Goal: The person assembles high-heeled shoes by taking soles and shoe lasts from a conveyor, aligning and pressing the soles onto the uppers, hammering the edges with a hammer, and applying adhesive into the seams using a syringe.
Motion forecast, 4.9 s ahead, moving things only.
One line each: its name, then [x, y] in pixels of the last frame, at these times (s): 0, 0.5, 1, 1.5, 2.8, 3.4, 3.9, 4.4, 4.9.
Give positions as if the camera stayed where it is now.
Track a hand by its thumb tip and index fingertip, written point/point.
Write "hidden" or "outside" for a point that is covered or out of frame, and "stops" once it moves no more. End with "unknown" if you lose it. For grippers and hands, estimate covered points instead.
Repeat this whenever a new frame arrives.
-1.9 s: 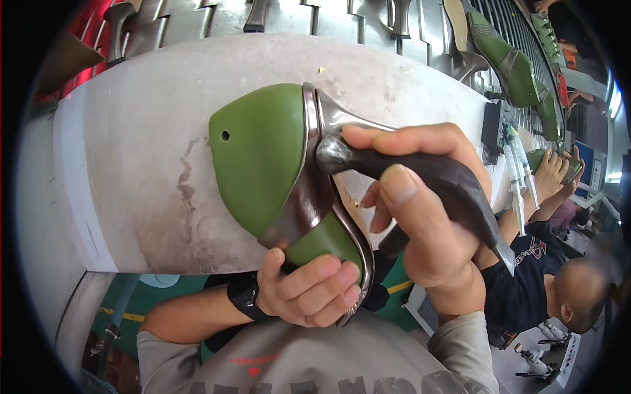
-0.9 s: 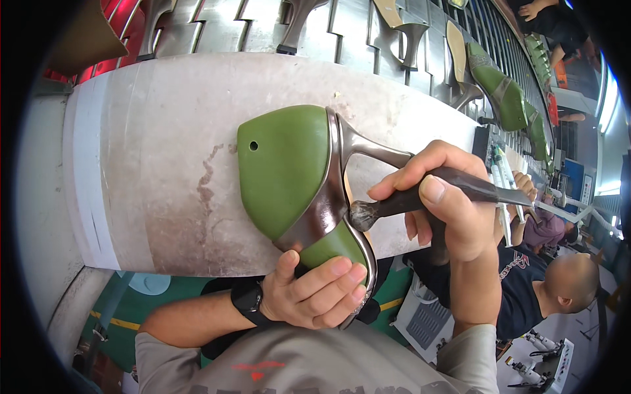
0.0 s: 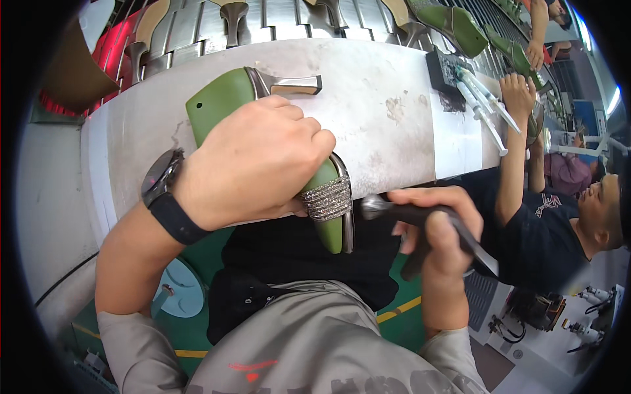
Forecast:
green last with heeled bronze sandal: [258, 133] [251, 139] [241, 141] [237, 139] [182, 184] [174, 193] [165, 194] stops
dark cobbler's hammer: [426, 217] [411, 204] [407, 229] [408, 196] [381, 109] stops
adhesive syringe: [479, 111] [479, 111] [479, 111] [479, 111] [479, 110] [480, 120] [315, 274] [309, 271] [326, 288]
left hand: [291, 192]/[307, 151] [276, 171]/[303, 151] [283, 178]/[300, 157] [293, 183]/[305, 160] [204, 218]/[192, 147] [212, 242]/[187, 155] [212, 252]/[191, 158] stops
right hand: [437, 209]/[424, 197] [426, 194]/[400, 182] [427, 222]/[399, 205] [389, 172]/[375, 159] [489, 134]/[486, 101] [503, 153]/[480, 115] [386, 383]/[330, 287] [395, 373]/[336, 283] [397, 382]/[352, 304]

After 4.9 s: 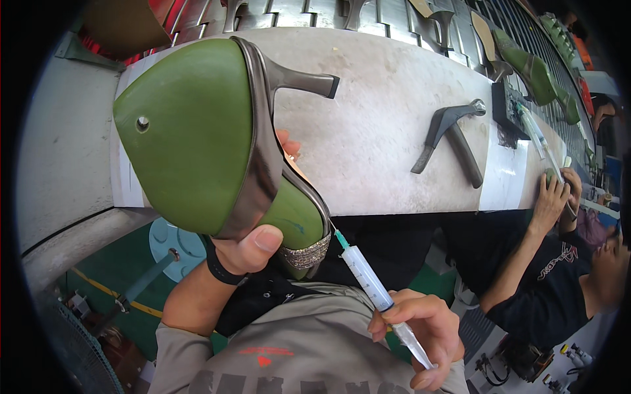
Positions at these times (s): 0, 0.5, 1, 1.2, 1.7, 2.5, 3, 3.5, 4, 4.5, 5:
green last with heeled bronze sandal: [232, 158] [240, 151] [233, 164] [231, 158] [228, 158] [228, 159] [232, 153] [102, 115] [87, 127] stops
adhesive syringe: [375, 289] [401, 301] [526, 154] [528, 171] [518, 152] stops
tan sole with high heel: [486, 41] [486, 41] [486, 41] [486, 41] [486, 41] [486, 41] [486, 41] [486, 41] [486, 41] [495, 51] outside
left hand: [281, 232]/[261, 124] [274, 228]/[254, 121] [251, 218]/[237, 122] [258, 221]/[241, 121] [266, 228]/[246, 125] [268, 233]/[251, 128] [263, 208]/[247, 128] [114, 116]/[101, 102] [211, 170]/[189, 131] [244, 180]/[235, 155] [236, 198]/[228, 185]
right hand: [415, 389]/[393, 309] [447, 387]/[414, 307] [549, 176]/[527, 144] [549, 196]/[530, 160] [489, 242]/[488, 192] [286, 264]/[318, 189] [288, 256]/[306, 173] [440, 146]/[449, 118] [514, 52]/[516, 36] [498, 68]/[503, 62] outside

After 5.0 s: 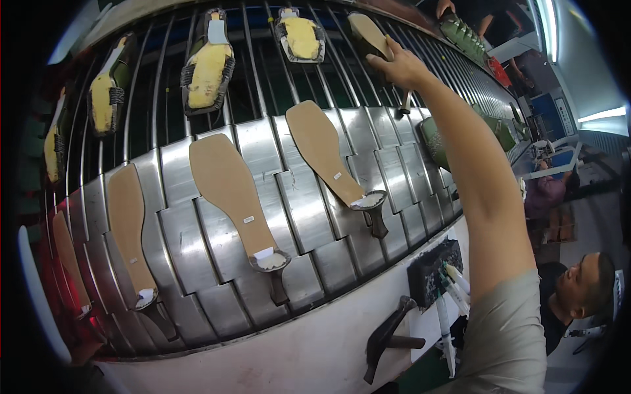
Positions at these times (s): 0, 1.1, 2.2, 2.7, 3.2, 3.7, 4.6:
green last with upper and yellow glued bottom: [363, 47] outside outside outside hidden hidden hidden
tan sole with high heel: [380, 47] outside [267, 378] [303, 389] outside outside hidden
right hand: [382, 56]/[397, 37] outside outside outside outside outside unknown

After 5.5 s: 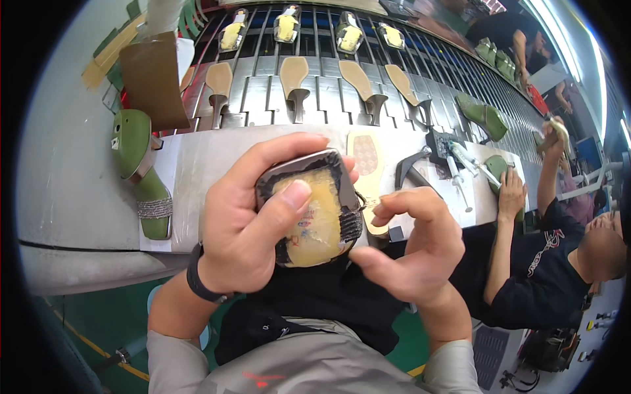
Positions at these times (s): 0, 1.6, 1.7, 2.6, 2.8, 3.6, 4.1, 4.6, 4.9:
green last with upper and yellow glued bottom: [311, 212] [308, 229] [308, 229] [262, 177] [253, 174] [245, 195] [247, 204] [241, 202] [243, 201]
left hand: [307, 185]/[327, 136] [299, 223]/[302, 159] [300, 224]/[301, 159] [239, 119]/[261, 87] [240, 126]/[246, 91] [277, 190]/[248, 144] [266, 197]/[251, 151] [256, 195]/[246, 152] [258, 193]/[247, 149]
right hand: [353, 239]/[385, 201] [361, 232]/[368, 222] [361, 233]/[368, 223] outside outside [303, 208]/[300, 173] [318, 178]/[315, 159] [301, 213]/[302, 200] [308, 212]/[315, 197]

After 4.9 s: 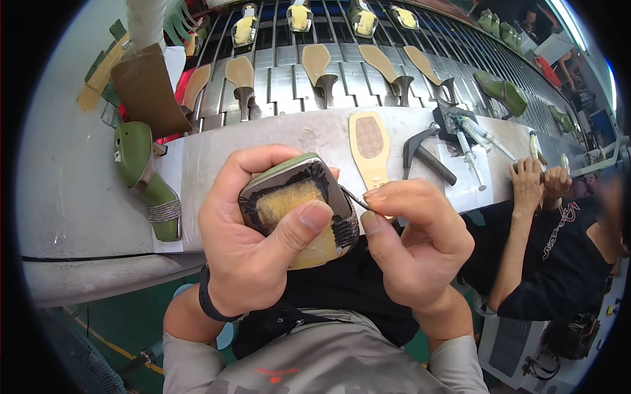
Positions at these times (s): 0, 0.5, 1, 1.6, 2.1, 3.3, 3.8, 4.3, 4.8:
green last with upper and yellow glued bottom: [299, 211] [300, 207] [293, 197] [252, 198] [259, 187] [237, 174] [228, 185] [192, 179] [209, 196]
tan sole with high heel: [371, 156] [371, 156] [371, 156] [371, 156] [371, 156] [351, 230] [339, 275] [278, 251] [276, 256]
left hand: [325, 206]/[295, 151] [329, 204]/[297, 151] [304, 187]/[285, 145] [248, 165]/[244, 135] [261, 165]/[253, 132] [202, 112]/[251, 88] [195, 144]/[255, 106] [156, 224]/[251, 138] [215, 283]/[249, 162]
right hand: [365, 213]/[376, 199] [360, 218]/[368, 207] [332, 232]/[346, 193] [330, 210]/[325, 157] [302, 182]/[305, 156] [345, 236]/[328, 236] [278, 302]/[269, 268] [256, 267]/[250, 266] [258, 274]/[254, 283]

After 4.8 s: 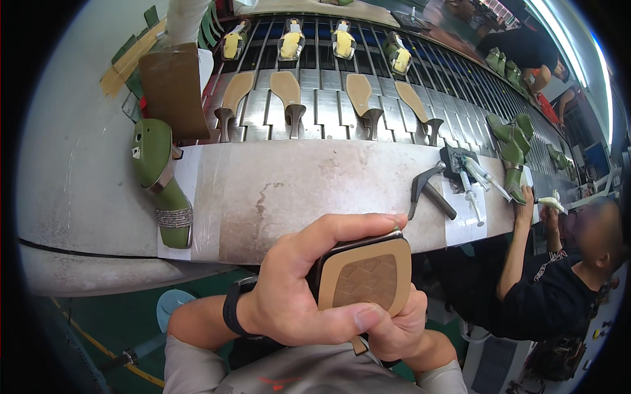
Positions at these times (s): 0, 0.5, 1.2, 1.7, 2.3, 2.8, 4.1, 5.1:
green last with upper and yellow glued bottom: [350, 246] [344, 247] [337, 245] [328, 245] [362, 207] [346, 226] [257, 228] [288, 197]
tan sole with high heel: [365, 286] [359, 286] [353, 284] [358, 286] [378, 266] [396, 227] [242, 265] [314, 186]
left hand: [373, 319]/[383, 219] [364, 299]/[376, 219] [352, 293]/[369, 220] [348, 280]/[374, 214] [352, 205]/[390, 180] [375, 167]/[398, 135] [231, 212]/[224, 197] [311, 89]/[334, 83]
right hand: [359, 303]/[347, 310] [353, 306]/[341, 310] [345, 304]/[332, 305] [356, 300]/[338, 303] [380, 270]/[358, 261] [404, 212]/[375, 207] [261, 293]/[276, 289] [329, 186]/[306, 209]

